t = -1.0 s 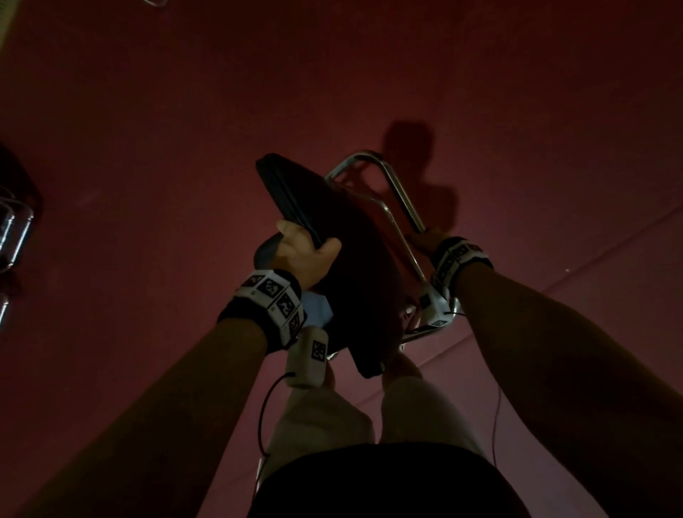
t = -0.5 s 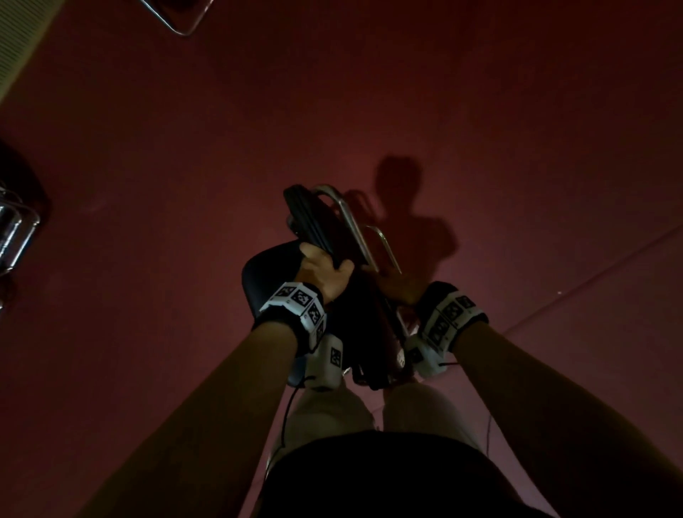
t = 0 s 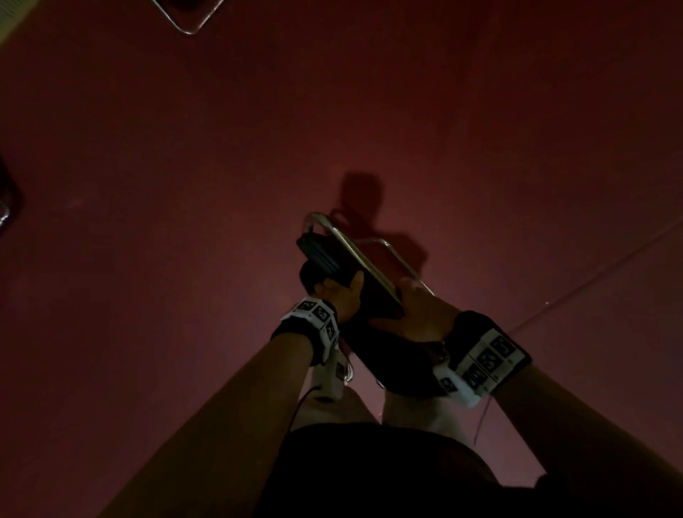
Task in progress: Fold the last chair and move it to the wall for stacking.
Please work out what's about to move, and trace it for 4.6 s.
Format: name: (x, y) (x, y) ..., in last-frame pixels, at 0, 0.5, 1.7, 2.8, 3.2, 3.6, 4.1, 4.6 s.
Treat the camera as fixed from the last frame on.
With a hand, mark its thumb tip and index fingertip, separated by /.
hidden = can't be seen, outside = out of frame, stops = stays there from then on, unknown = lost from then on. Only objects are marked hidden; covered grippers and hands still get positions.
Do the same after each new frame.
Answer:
black folding chair with chrome frame: (374, 315) (356, 305) (85, 294) outside outside outside outside outside
left hand: (368, 269)/(333, 285) (313, 292)/(334, 249) (73, 346)/(64, 314) outside outside outside outside outside
right hand: (365, 324)/(390, 298) (375, 343)/(393, 303) (108, 267)/(87, 252) outside outside outside outside outside

